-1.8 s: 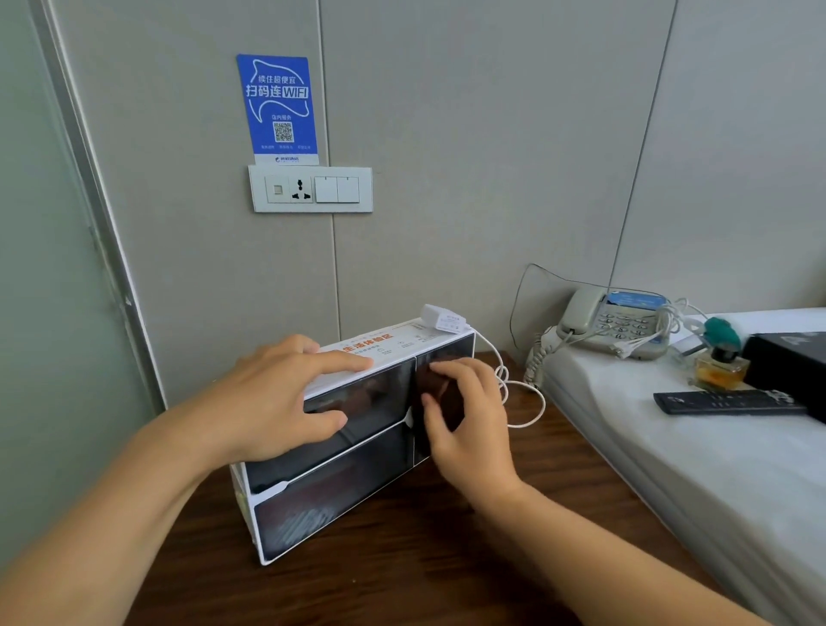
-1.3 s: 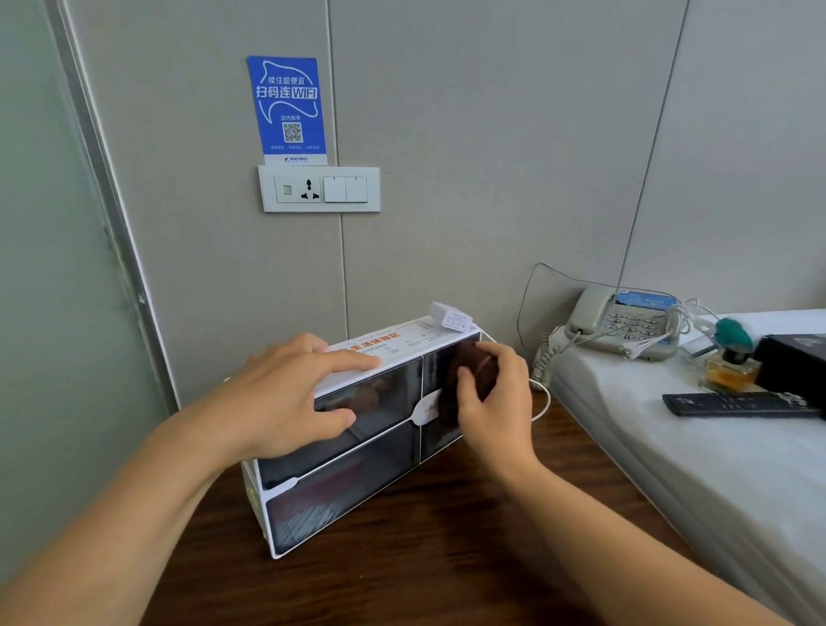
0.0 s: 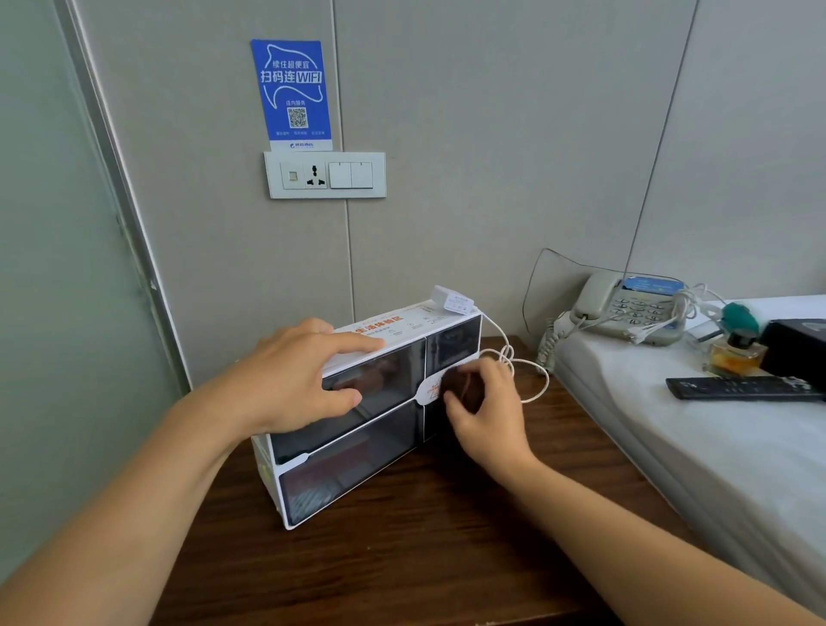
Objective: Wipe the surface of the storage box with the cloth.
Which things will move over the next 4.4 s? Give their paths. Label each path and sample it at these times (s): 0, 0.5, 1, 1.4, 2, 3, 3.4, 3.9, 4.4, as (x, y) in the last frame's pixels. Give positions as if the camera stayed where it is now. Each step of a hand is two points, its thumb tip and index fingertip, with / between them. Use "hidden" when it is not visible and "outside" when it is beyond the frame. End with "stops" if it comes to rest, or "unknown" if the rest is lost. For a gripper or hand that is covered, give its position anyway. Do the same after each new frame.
white storage box with dark doors: (370, 413) (385, 413) (387, 408) (392, 410) (391, 406) (388, 406) (389, 409) (393, 404) (395, 395)
brown cloth: (463, 390) (546, 354) (550, 351) (577, 421) (510, 300) (434, 312) (401, 313) (329, 351) (304, 359)
white power adapter with cord: (452, 301) (481, 309) (493, 306) (520, 387) (553, 447) stops
left hand: (362, 391)/(382, 338) (368, 402)/(398, 350) (366, 400)/(396, 350) (365, 402)/(396, 352) (367, 405)/(370, 308) (332, 401)/(324, 329) (331, 402)/(322, 331) (340, 403)/(319, 321) (308, 420)/(296, 336)
right hand: (448, 399)/(458, 376) (495, 313)/(514, 284) (509, 325)/(494, 301) (530, 405)/(514, 382) (491, 266)/(495, 255) (427, 315)/(419, 302) (389, 314)/(384, 303) (319, 360)/(306, 341) (303, 376)/(278, 339)

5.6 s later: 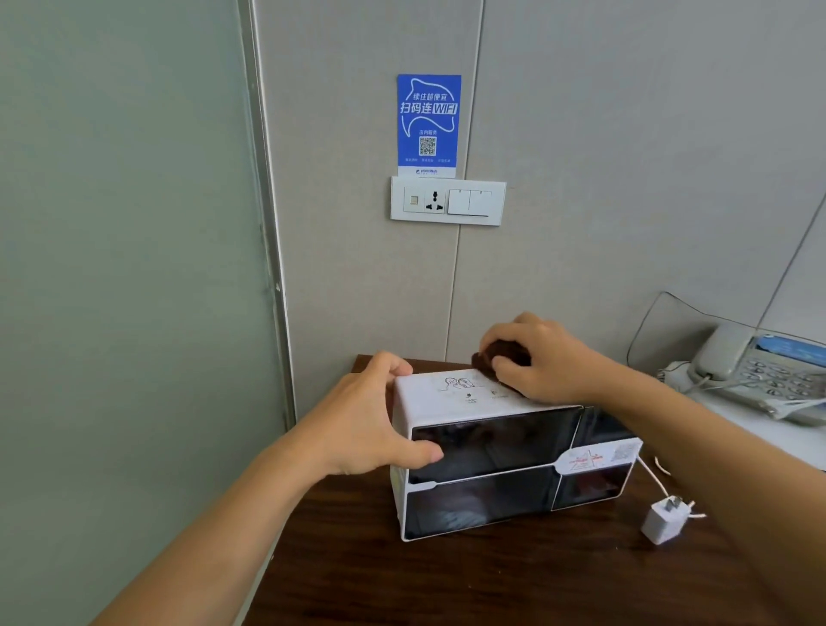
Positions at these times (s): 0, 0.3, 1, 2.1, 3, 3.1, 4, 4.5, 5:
white storage box with dark doors: (514, 450) (524, 446) (504, 446) (481, 431) (469, 432) (470, 431) (466, 431) stops
brown cloth: (503, 358) (404, 396) (654, 390) (596, 455) (561, 505) (553, 530) (552, 555) (601, 531) (627, 505)
left hand: (440, 459)/(415, 373) (430, 458)/(422, 379) (426, 442)/(414, 360) (541, 474)/(584, 395) (521, 461)/(566, 390) (522, 465)/(565, 391) (519, 464)/(561, 393) (518, 464)/(557, 388) (579, 461)/(562, 343)
right hand: (500, 362)/(479, 355) (389, 403)/(380, 379) (634, 378)/(627, 366) (576, 462)/(593, 417) (544, 508)/(554, 475) (532, 531)/(545, 501) (545, 535)/(538, 510) (581, 511)/(597, 474) (606, 493)/(623, 452)

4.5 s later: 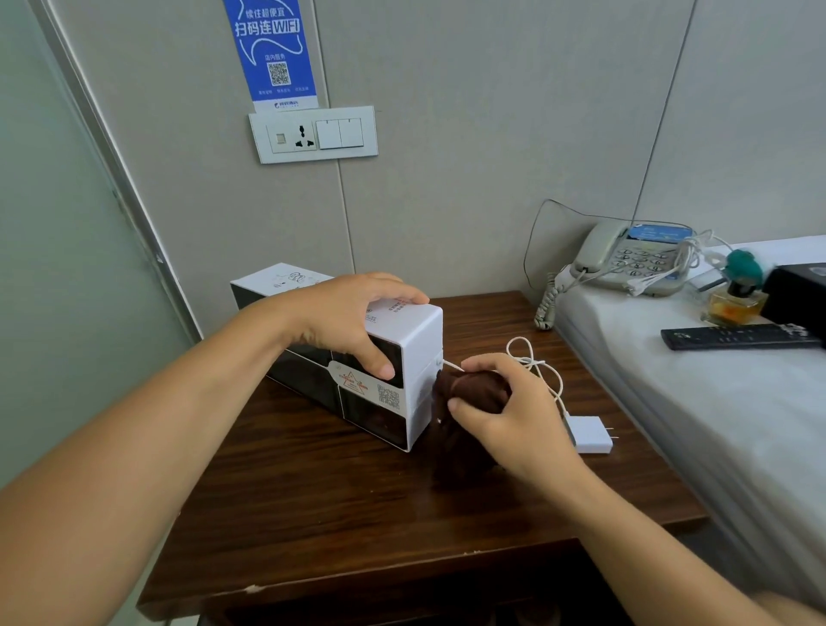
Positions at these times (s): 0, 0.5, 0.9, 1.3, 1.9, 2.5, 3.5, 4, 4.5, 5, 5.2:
white storage box with dark doors: (339, 358) (342, 357) (336, 392) (324, 389) (383, 379) (394, 367) (396, 357) (391, 360) (391, 358) (387, 354) (385, 352)
brown cloth: (469, 416) (488, 389) (484, 391) (436, 414) (485, 408) (519, 387) (479, 447) (491, 434) (515, 413) (530, 417) (525, 406)
left hand: (391, 375)/(427, 301) (447, 361)/(429, 258) (377, 353)/(367, 273) (338, 370)/(347, 290) (315, 317)/(399, 284) (420, 389)/(466, 312) (431, 379)/(462, 302) (431, 378)/(459, 302) (442, 372)/(459, 294) (467, 364)/(452, 269) (351, 343)/(367, 280)
right hand: (452, 403)/(462, 368) (472, 383)/(481, 344) (464, 388)/(475, 349) (416, 415)/(424, 366) (463, 409)/(475, 358) (496, 384)/(531, 335) (471, 448)/(487, 418) (488, 423)/(503, 407) (513, 410)/(523, 387) (521, 415)/(536, 393) (514, 408)/(534, 373)

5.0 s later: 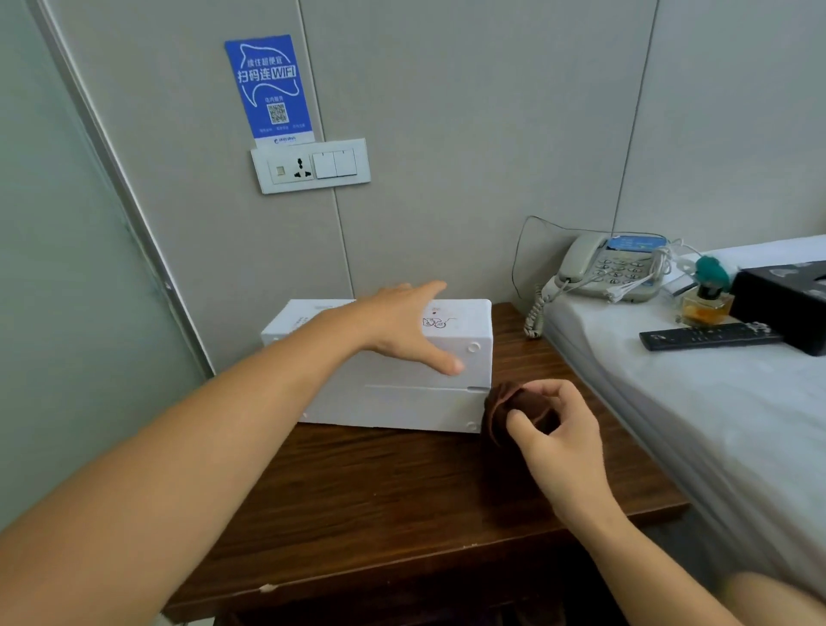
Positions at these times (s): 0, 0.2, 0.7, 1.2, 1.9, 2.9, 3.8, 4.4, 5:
brown cloth: (518, 416) (512, 405) (481, 368) (486, 359) (464, 374) (391, 418) (416, 386) (356, 385) (424, 331)
left hand: (458, 370)/(442, 283) (351, 355)/(364, 297) (357, 360)/(353, 310) (361, 366)/(377, 305) (370, 362)/(378, 303) (381, 360)/(381, 297) (379, 353)/(380, 299) (369, 300)/(376, 321) (399, 353)/(384, 300)
right hand: (509, 414)/(521, 393) (502, 407)/(519, 374) (469, 374)/(485, 344) (472, 359)/(495, 339) (466, 392)/(467, 367) (385, 433)/(391, 404) (408, 380)/(416, 362) (330, 398)/(347, 356) (426, 321)/(424, 300)

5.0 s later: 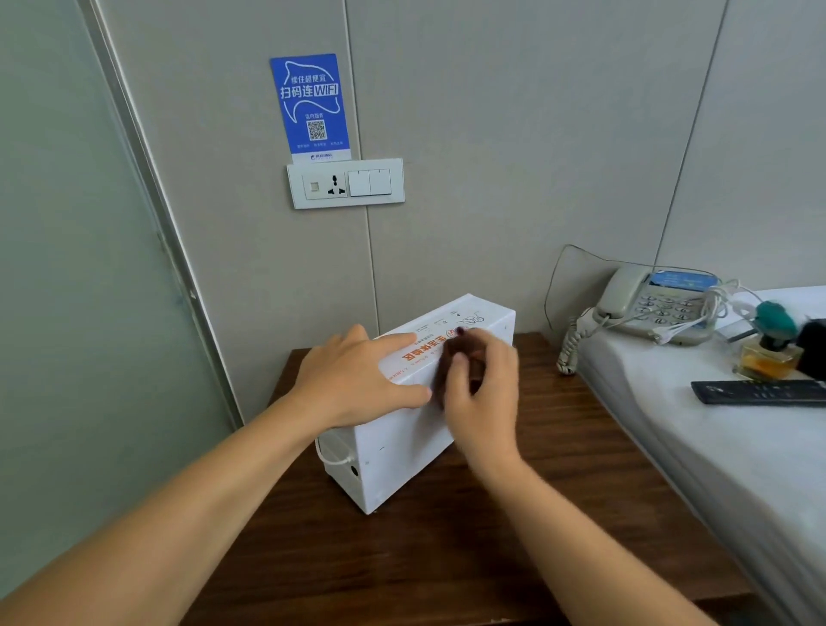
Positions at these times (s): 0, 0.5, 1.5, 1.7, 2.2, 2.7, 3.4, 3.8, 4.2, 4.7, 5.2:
white storage box with dark doors: (416, 398) (421, 401) (389, 410) (376, 429) (383, 437) (379, 440) (382, 437) (373, 430) (367, 428) (360, 432) (349, 431)
brown cloth: (458, 368) (525, 358) (460, 406) (470, 417) (439, 449) (439, 454) (404, 494) (475, 391) (428, 425) (428, 444) (404, 462)
left hand: (431, 393)/(415, 330) (411, 401)/(415, 331) (349, 425)/(382, 358) (331, 443)/(351, 385) (363, 455)/(361, 386) (361, 456)/(379, 406) (361, 458)/(379, 406) (361, 455)/(374, 400) (364, 448)/(371, 392) (341, 457)/(350, 377) (297, 461)/(298, 428)
right hand: (461, 358)/(460, 335) (529, 337)/(529, 328) (450, 404)/(450, 372) (463, 416)/(462, 387) (431, 454)/(436, 415) (426, 466)/(434, 435) (389, 491)/(404, 467) (470, 370)/(469, 362) (422, 414)/(426, 403) (407, 449)/(408, 422) (375, 471)/(360, 438)

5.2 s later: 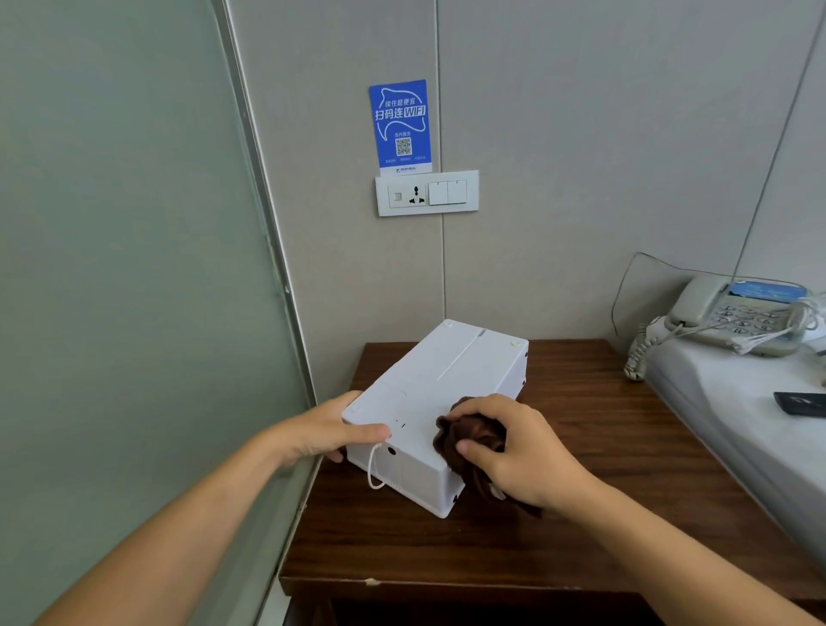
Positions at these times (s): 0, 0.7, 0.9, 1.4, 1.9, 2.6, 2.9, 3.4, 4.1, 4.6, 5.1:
white storage box with dark doors: (436, 409) (490, 402) (521, 411) (596, 429) (607, 466) (579, 426) (568, 378) (553, 342) (540, 313) stops
brown cloth: (475, 448) (540, 466) (580, 427) (616, 391) (502, 342) (412, 467) (396, 476) stops
left hand: (392, 431)/(385, 407) (466, 436)/(452, 350) (518, 468)/(502, 361) (594, 478)/(578, 358) (533, 400)/(510, 289) (420, 498)/(442, 438) (473, 378)/(474, 319) (487, 328)/(485, 291) (488, 310)/(483, 279) (495, 306)/(487, 268) (491, 384)/(484, 364)
right hand: (461, 444)/(449, 415) (531, 454)/(522, 427) (577, 413)/(584, 381) (619, 373)/(630, 341) (495, 337)/(522, 287) (532, 415)/(573, 366) (596, 394)/(584, 347) (618, 344)/(647, 336) (626, 311)/(617, 278) (615, 313)/(616, 275) (533, 376)/(528, 370)

